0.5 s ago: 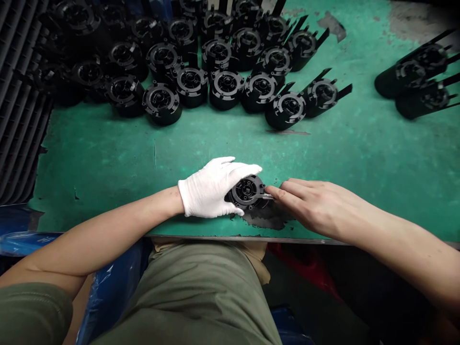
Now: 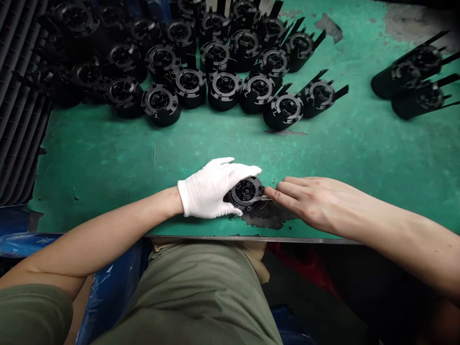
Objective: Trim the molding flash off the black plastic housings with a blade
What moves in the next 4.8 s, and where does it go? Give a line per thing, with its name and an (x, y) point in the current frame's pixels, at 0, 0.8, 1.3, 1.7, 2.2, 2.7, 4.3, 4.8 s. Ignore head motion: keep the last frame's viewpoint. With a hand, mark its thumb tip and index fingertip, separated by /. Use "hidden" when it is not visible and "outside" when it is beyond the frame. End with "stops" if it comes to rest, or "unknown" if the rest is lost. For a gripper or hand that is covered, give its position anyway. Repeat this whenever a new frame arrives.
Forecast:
black plastic housing: (246, 192) (240, 192) (241, 195) (240, 194) (241, 195) (241, 194) (249, 192) (294, 162)
metal trimming blade: (264, 198) (266, 210) (263, 207) (263, 206) (261, 205) (262, 204) (258, 230) (301, 173)
left hand: (240, 210)/(263, 172) (253, 218)/(240, 174) (253, 221)/(239, 178) (252, 220)/(238, 179) (255, 221)/(237, 186) (255, 219)/(237, 188) (250, 233)/(265, 165) (228, 163)/(225, 133)
right hand: (288, 197)/(264, 192) (268, 220)/(268, 198) (268, 220)/(267, 198) (270, 221)/(268, 198) (268, 220)/(267, 198) (289, 229)/(270, 199) (271, 205)/(258, 167) (291, 170)/(305, 144)

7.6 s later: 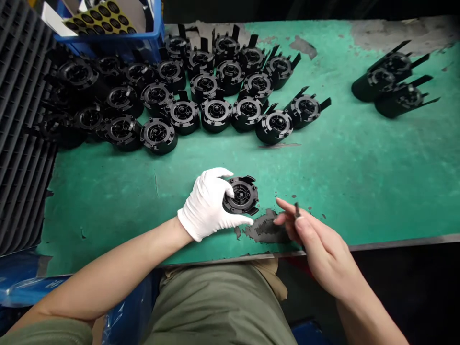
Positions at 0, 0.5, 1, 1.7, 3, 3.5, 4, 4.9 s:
black plastic housing: (241, 196) (241, 196) (241, 197) (243, 197) (220, 195) outside (115, 236) (220, 208)
metal trimming blade: (298, 217) (262, 210) (260, 208) (260, 207) hidden hidden (215, 198) (250, 213)
left hand: (252, 225)/(229, 193) (249, 216)/(242, 177) (248, 213)/(244, 178) (248, 212)/(244, 179) (233, 213)/(223, 173) outside (140, 253)/(86, 201) (224, 227)/(213, 184)
right hand: (293, 218)/(277, 200) (276, 221)/(266, 202) (293, 227)/(263, 200) (292, 220)/(263, 201) unknown

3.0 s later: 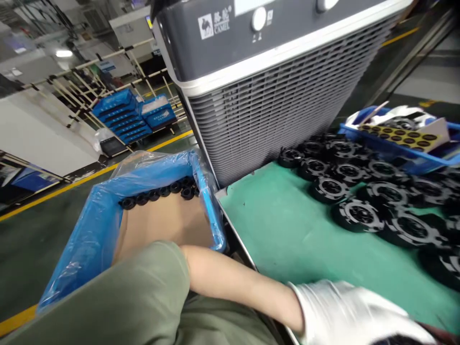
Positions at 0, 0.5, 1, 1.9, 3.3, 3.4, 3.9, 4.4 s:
black plastic housing: (397, 341) (233, 196) (279, 237) (359, 338) (369, 331) (376, 330) (379, 322) (360, 295)
metal trimming blade: hidden hidden (384, 333) outside outside outside outside outside
left hand: outside/(434, 336) (242, 212)/(229, 174) (272, 260)/(293, 209) outside/(374, 311) (337, 318)/(400, 311) (348, 318)/(404, 315) (377, 315)/(390, 299) (356, 292)/(372, 278)

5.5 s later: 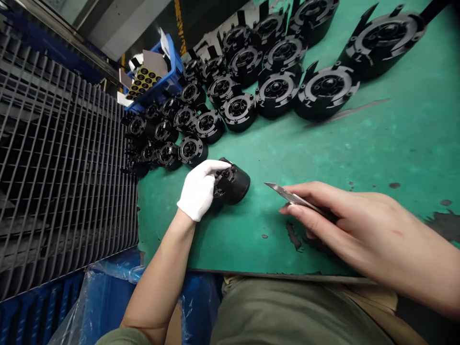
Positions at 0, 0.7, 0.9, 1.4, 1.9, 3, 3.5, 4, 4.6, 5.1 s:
black plastic housing: (231, 184) (252, 216) (253, 215) (253, 215) (254, 215) (251, 217) (252, 218) (251, 216) (251, 217) (236, 238)
metal trimming blade: (295, 198) (287, 231) (287, 231) (285, 232) (282, 230) (280, 226) (279, 227) (278, 228) (283, 230) (268, 232)
left hand: (215, 177)/(228, 170) (238, 210)/(252, 199) (238, 210)/(254, 200) (238, 210)/(254, 200) (239, 210)/(254, 201) (272, 238)/(255, 202) (272, 235)/(256, 202) (271, 235)/(257, 203) (272, 250)/(254, 198) (235, 242)/(233, 211)
right hand: (293, 209)/(277, 196) (325, 246)/(295, 236) (322, 249)/(296, 241) (314, 243)/(291, 235) (313, 242)/(289, 232) (289, 233)/(306, 251) (289, 233)/(305, 251) (284, 232)/(303, 252) (294, 234)/(315, 253) (270, 235)/(260, 249)

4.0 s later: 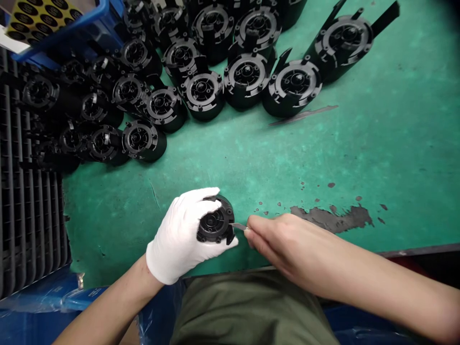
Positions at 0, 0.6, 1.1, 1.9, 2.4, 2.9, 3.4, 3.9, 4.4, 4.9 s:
black plastic housing: (216, 219) (215, 221) (198, 246) (224, 224) stops
metal trimming blade: (241, 227) (245, 229) (232, 238) (250, 225) (245, 221) (233, 219) (233, 222) (233, 224) (239, 230) (234, 226)
left hand: (234, 235)/(221, 206) (234, 252)/(218, 203) (198, 248)/(196, 219) (221, 233)/(218, 203) (224, 236)/(219, 210) (226, 238)/(219, 229) (224, 237)/(222, 222) (224, 234)/(218, 213) stops
right hand: (246, 232)/(261, 248) (255, 234)/(271, 249) (233, 245)/(224, 256) (255, 235)/(243, 226) (253, 230)/(241, 222) (252, 232)/(245, 225) (254, 236)/(247, 229) (255, 237)/(245, 226) (261, 241)/(246, 234) (262, 240)/(245, 228)

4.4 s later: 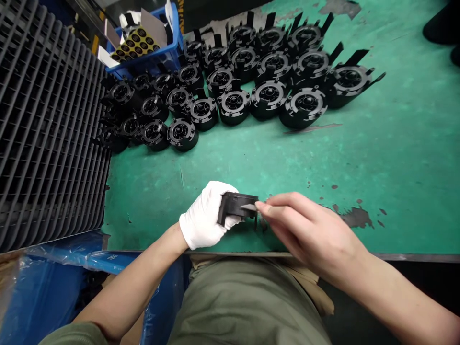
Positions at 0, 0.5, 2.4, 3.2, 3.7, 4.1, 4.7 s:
black plastic housing: (303, 107) (303, 107) (303, 107) (294, 120) (257, 194) (261, 196) (262, 196)
metal trimming blade: (253, 207) (249, 204) hidden hidden (348, 181) (293, 203) (278, 204)
right hand: (271, 218)/(259, 209) (272, 215)/(259, 206) (311, 118)/(332, 126) (299, 134)/(294, 137) (318, 180)/(308, 171) (310, 216)/(295, 203) (298, 218)/(284, 194)

